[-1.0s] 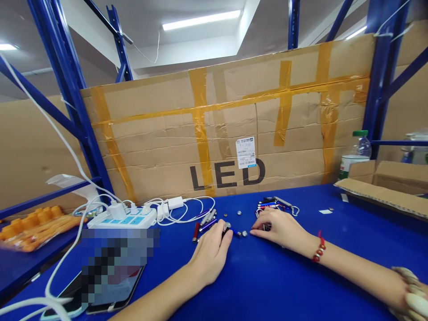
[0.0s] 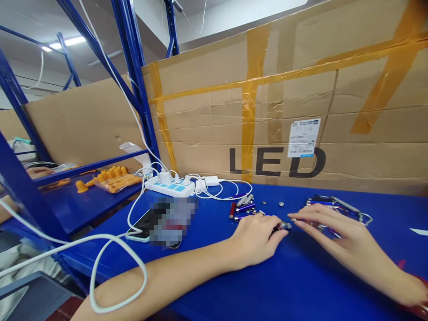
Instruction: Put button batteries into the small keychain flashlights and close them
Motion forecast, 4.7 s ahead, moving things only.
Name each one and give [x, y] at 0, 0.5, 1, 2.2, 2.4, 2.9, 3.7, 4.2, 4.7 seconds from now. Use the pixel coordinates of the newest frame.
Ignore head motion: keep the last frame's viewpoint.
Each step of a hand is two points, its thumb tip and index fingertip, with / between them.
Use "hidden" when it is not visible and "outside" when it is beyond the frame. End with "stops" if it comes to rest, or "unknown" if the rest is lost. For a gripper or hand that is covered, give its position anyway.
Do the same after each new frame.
black keychain flashlight body: [278, 227] [280, 227] [275, 230] [265, 226] [265, 226] [268, 230] [280, 235] [265, 226] [255, 213]
left hand: [287, 231]/[281, 231] [286, 232]/[281, 233] [288, 235]/[284, 237] [283, 227]/[279, 230] [285, 229]/[284, 231] [281, 230]/[287, 231] [277, 237]/[285, 243] [280, 228]/[282, 234] [274, 213]/[274, 215]
right hand: [301, 227]/[292, 221] [295, 229]/[289, 227] [298, 234]/[296, 237] [297, 228]/[291, 215] [300, 227]/[296, 213] [301, 226]/[287, 216] [273, 226]/[258, 204] [274, 219]/[266, 203] [281, 209]/[272, 203]

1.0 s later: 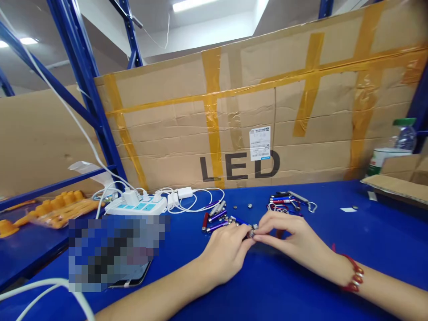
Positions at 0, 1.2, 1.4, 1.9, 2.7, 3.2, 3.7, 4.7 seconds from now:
black keychain flashlight body: [249, 233] [241, 231] [241, 230] [244, 233] [254, 237] [241, 231] [231, 219] [227, 216]
left hand: [253, 239]/[251, 241] [248, 232]/[247, 235] [250, 234]/[250, 235] [247, 235]/[252, 235] [245, 243]/[252, 247] [246, 233]/[249, 238] [240, 219]/[241, 220] [234, 215]/[236, 217]
right hand: [258, 237]/[259, 240] [262, 229]/[256, 217] [264, 228]/[261, 214] [264, 226]/[253, 219] [242, 232]/[228, 212] [242, 225]/[234, 209] [248, 213]/[241, 207] [245, 218]/[243, 208]

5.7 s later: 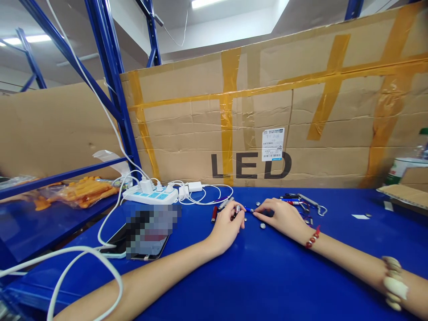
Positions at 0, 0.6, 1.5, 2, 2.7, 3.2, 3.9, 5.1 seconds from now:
left hand: [244, 210]/[246, 212] [249, 212]/[250, 210] [242, 205]/[242, 204] [242, 207]/[241, 208] [244, 213]/[252, 215] [244, 208]/[250, 205] [249, 213]/[252, 215] [250, 213]/[251, 223]
right hand: [255, 213]/[256, 215] [255, 208]/[255, 209] [251, 217]/[245, 210] [249, 223]/[245, 222] [243, 228]/[244, 223] [246, 226]/[244, 225] [253, 208]/[249, 209] [250, 211]/[247, 215]

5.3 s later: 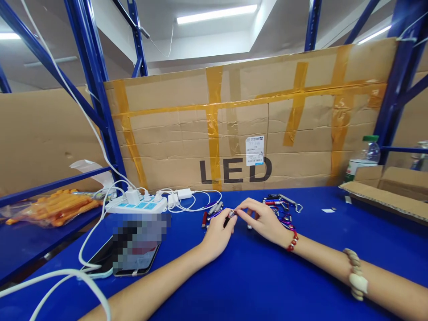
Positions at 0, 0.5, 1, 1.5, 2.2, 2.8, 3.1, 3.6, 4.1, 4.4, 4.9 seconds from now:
silver button battery: [249, 226] [249, 225] [244, 224] [243, 224] [242, 225] [243, 224] [243, 224] [244, 227] [241, 228] [238, 230] hidden
left hand: [237, 215]/[237, 224] [241, 213]/[242, 217] [244, 216]/[247, 218] [243, 216]/[247, 220] [244, 215]/[247, 223] [245, 216]/[247, 222] [245, 215]/[246, 220] [243, 215]/[244, 217] [242, 215]/[243, 223] [240, 215]/[241, 225] [239, 215]/[240, 226]
right hand: [239, 212]/[236, 214] [251, 229]/[246, 226] [247, 227]/[245, 224] [247, 226]/[245, 224] [245, 226]/[248, 227] [245, 226]/[251, 228] [244, 227]/[248, 227] [246, 228]/[250, 228] [243, 229]/[244, 227] [240, 230]/[243, 229] [239, 229]/[241, 230]

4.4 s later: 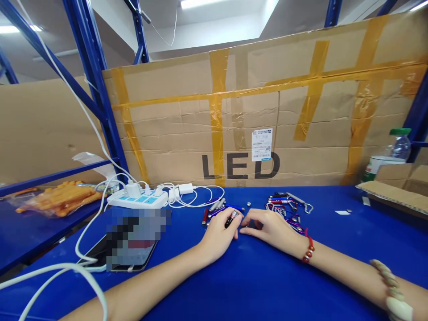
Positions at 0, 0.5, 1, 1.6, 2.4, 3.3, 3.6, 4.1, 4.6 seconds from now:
black keychain flashlight body: [229, 220] [229, 220] [230, 220] [230, 221] [234, 219] [230, 236] [233, 237] [236, 241] [232, 237]
left hand: [242, 214]/[243, 225] [241, 214]/[242, 225] [241, 214]/[243, 225] [243, 213]/[244, 224] [241, 218]/[241, 217] [238, 243]/[240, 232] [237, 242]/[240, 233] [242, 250]/[245, 235] [235, 243]/[241, 233]
right hand: [241, 230]/[245, 229] [241, 228]/[243, 229] [240, 231]/[246, 232] [240, 229]/[246, 232] [239, 221]/[247, 224] [243, 232]/[240, 225] [240, 241]/[239, 231] [242, 242]/[241, 231] [241, 257]/[236, 234]

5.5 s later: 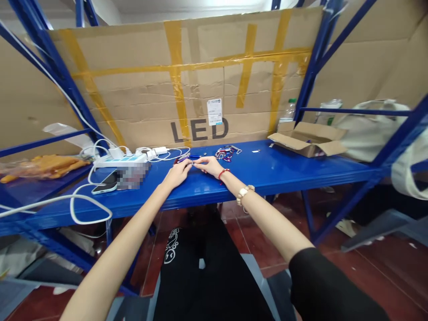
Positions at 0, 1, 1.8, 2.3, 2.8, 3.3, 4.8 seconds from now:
right hand: [193, 165]/[193, 163] [194, 167]/[198, 167] [193, 163]/[198, 167] [194, 163]/[194, 160] [195, 167]/[195, 164] [196, 170]/[198, 168] [196, 163]/[201, 167]

